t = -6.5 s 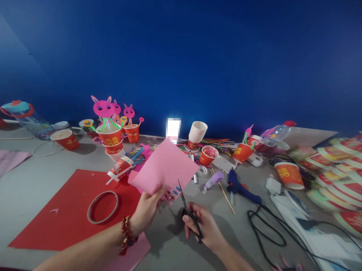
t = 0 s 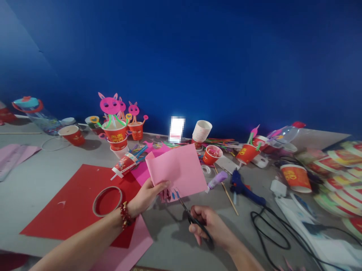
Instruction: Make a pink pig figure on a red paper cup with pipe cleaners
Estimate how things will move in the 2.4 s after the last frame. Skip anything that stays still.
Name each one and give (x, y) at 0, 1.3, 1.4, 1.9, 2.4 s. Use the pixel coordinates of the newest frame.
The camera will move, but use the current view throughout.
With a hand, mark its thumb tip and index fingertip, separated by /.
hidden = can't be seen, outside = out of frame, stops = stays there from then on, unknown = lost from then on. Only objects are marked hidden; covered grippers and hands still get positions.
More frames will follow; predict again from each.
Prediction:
left hand: (170, 182)/(168, 182) (171, 182)/(169, 187) (171, 182)/(169, 187) (171, 183)/(171, 190) (171, 183)/(170, 192)

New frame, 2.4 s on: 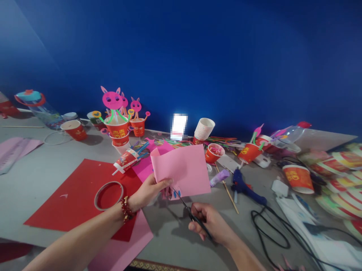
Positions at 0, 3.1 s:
left hand: (173, 179)/(172, 188) (171, 180)/(171, 181)
right hand: (184, 226)/(198, 220) (190, 218)/(200, 217)

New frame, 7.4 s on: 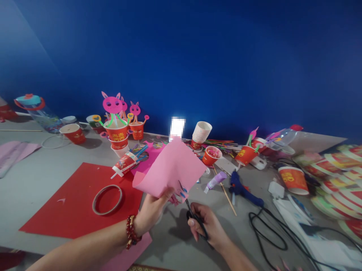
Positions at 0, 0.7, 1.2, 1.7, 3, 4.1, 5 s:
light pink paper sheet with cutouts: (173, 167) (173, 168) (171, 164) (166, 164) (163, 160) stops
black scissors: (191, 211) (190, 211) (192, 208) (188, 207) (180, 198) stops
left hand: (175, 188)/(172, 192) (174, 188)/(172, 189) (171, 184)/(169, 184) (166, 181)/(166, 183) (162, 178)/(164, 179) stops
right hand: (187, 219)/(196, 221) (186, 218)/(196, 221) (191, 216)/(196, 219) (186, 216)/(194, 218) (178, 202)/(179, 209) (177, 203)/(181, 208) (178, 204)/(182, 208)

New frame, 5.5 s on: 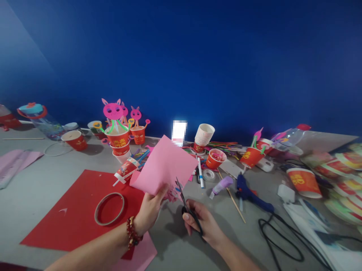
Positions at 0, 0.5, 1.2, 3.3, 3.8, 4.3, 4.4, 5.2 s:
light pink paper sheet with cutouts: (166, 166) (167, 165) (169, 166) hidden (172, 165) (174, 167) stops

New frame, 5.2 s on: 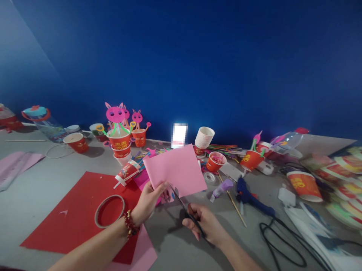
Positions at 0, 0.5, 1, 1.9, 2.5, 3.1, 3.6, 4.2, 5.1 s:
right hand: (182, 219)/(192, 219) (181, 220)/(192, 219) (181, 220)/(192, 220) (183, 223)/(192, 221) (185, 224)/(192, 222) (186, 226)/(194, 222) stops

